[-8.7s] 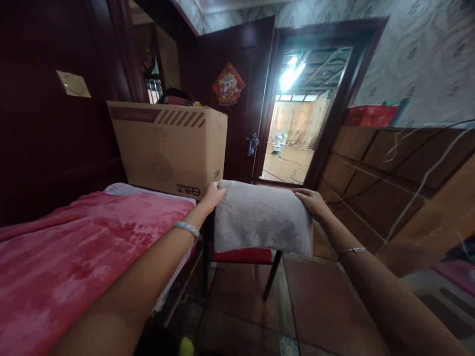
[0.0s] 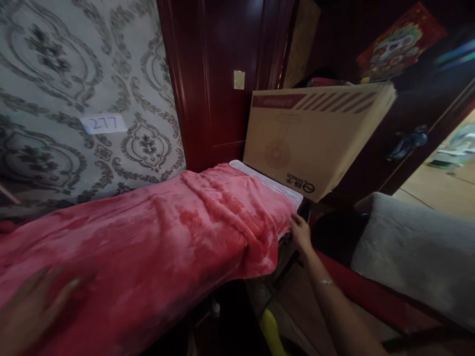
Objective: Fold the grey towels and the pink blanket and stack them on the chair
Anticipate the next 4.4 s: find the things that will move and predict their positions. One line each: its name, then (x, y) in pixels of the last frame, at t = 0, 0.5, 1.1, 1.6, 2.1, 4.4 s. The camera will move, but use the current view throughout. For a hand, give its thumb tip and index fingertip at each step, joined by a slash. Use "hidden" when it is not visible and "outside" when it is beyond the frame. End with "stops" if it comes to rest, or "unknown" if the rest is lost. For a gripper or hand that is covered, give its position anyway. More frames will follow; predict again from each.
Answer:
pink blanket: (148, 252) (152, 246) (160, 240) (166, 240) (157, 249) (172, 233)
right hand: (288, 220)/(289, 215) (282, 198)/(281, 199) (284, 191)/(284, 191) (244, 189)/(241, 186) (240, 200)/(239, 201) (233, 164)/(235, 160)

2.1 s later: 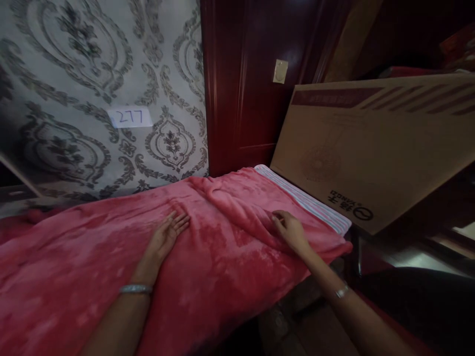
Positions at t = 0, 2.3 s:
pink blanket: (171, 267) (188, 238)
right hand: (272, 217)/(269, 217) (261, 168)/(262, 163)

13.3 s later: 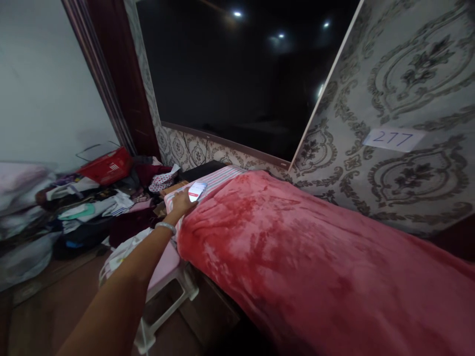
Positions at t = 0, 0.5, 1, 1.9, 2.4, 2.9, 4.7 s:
pink blanket: (312, 262) (318, 263) (350, 293) (295, 261) (290, 251) (318, 266) (317, 259)
left hand: (195, 201)/(188, 188) (199, 203)/(197, 207) (215, 198)/(209, 204) unknown

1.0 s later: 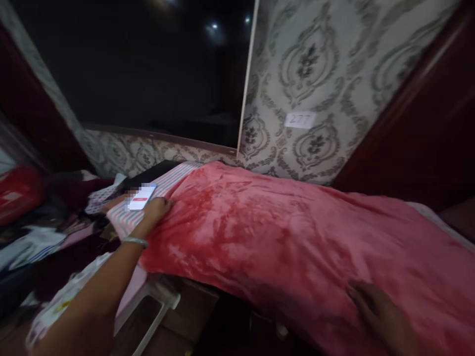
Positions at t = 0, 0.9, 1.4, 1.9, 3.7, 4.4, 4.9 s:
pink blanket: (297, 242) (260, 235) (256, 228) (277, 232) (276, 227) (270, 239) (271, 235)
right hand: (353, 291)/(349, 290) (351, 284)/(342, 286) (454, 275)/(436, 267) (383, 197)/(375, 191) (451, 222)/(449, 224) outside unknown

